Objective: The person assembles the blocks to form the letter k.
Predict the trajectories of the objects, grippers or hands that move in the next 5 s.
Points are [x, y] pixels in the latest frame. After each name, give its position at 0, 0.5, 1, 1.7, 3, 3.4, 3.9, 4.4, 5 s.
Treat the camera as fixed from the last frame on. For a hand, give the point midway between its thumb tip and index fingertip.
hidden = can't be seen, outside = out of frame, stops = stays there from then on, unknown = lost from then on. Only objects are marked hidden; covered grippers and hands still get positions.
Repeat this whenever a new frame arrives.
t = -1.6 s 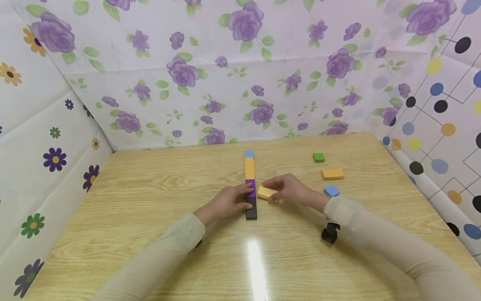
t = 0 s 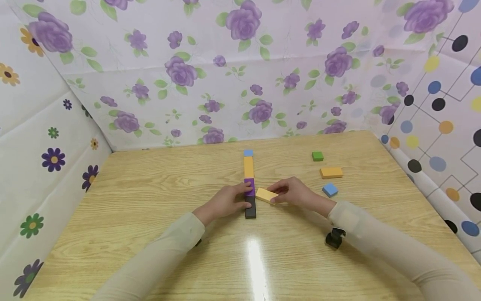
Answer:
orange rectangular block: [331, 172] [331, 172] [331, 172] [331, 172] [331, 172] [332, 173] [332, 172] [328, 172] [318, 167]
right hand: [266, 194] [266, 195] [266, 194] [282, 176] [325, 165] [330, 168] [330, 171] [327, 170] [318, 165]

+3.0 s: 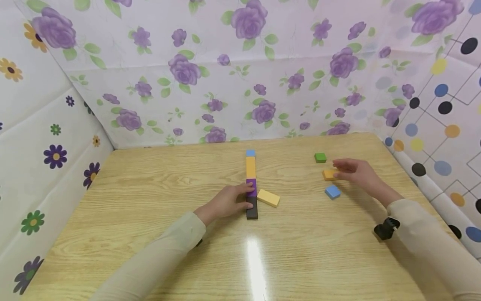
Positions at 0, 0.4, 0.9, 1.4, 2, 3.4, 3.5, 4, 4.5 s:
orange rectangular block: [331, 174] [335, 175] [335, 175] [331, 174] [321, 169] [289, 168] [286, 169] [277, 172] [270, 177]
right hand: [328, 167] [332, 170] [333, 173] [330, 172] [321, 166] [289, 166] [287, 166] [277, 169] [270, 174]

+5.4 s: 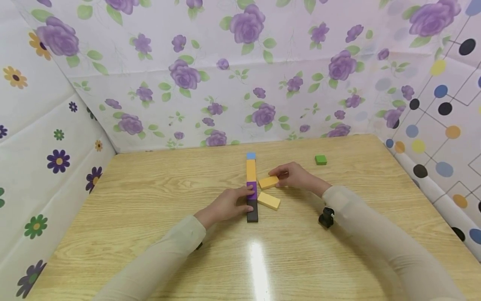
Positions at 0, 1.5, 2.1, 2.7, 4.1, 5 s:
right hand: [269, 179] [267, 180] [273, 172] [291, 157] [317, 156] [315, 158]

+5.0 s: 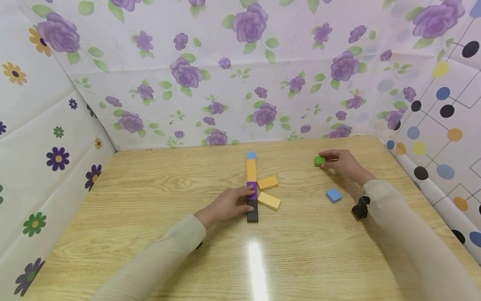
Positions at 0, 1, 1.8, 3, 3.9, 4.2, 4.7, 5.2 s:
small green block: [319, 161] [304, 162] [286, 169] [281, 178] stops
right hand: [315, 159] [301, 160] [283, 167] [278, 176] [278, 177] [278, 177] [282, 169] [300, 168]

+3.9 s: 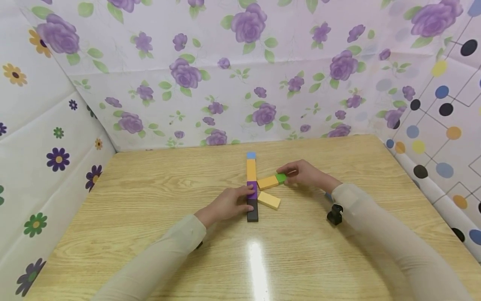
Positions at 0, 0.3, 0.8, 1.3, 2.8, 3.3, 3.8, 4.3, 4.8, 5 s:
small blue block: [329, 196] [329, 196] [329, 196] [329, 196] [333, 194] [331, 194] [328, 195] [326, 194] [317, 194] [312, 194]
right hand: [278, 176] [278, 176] [282, 169] [300, 168] [330, 188] [327, 189] [322, 191] [320, 190] [310, 190] [306, 191]

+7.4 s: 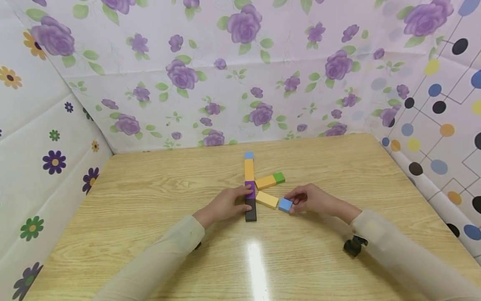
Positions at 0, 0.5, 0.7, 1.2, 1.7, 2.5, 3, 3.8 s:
right hand: [284, 203] [282, 203] [282, 203] [281, 203] [282, 202] [282, 179] [271, 161] [254, 145]

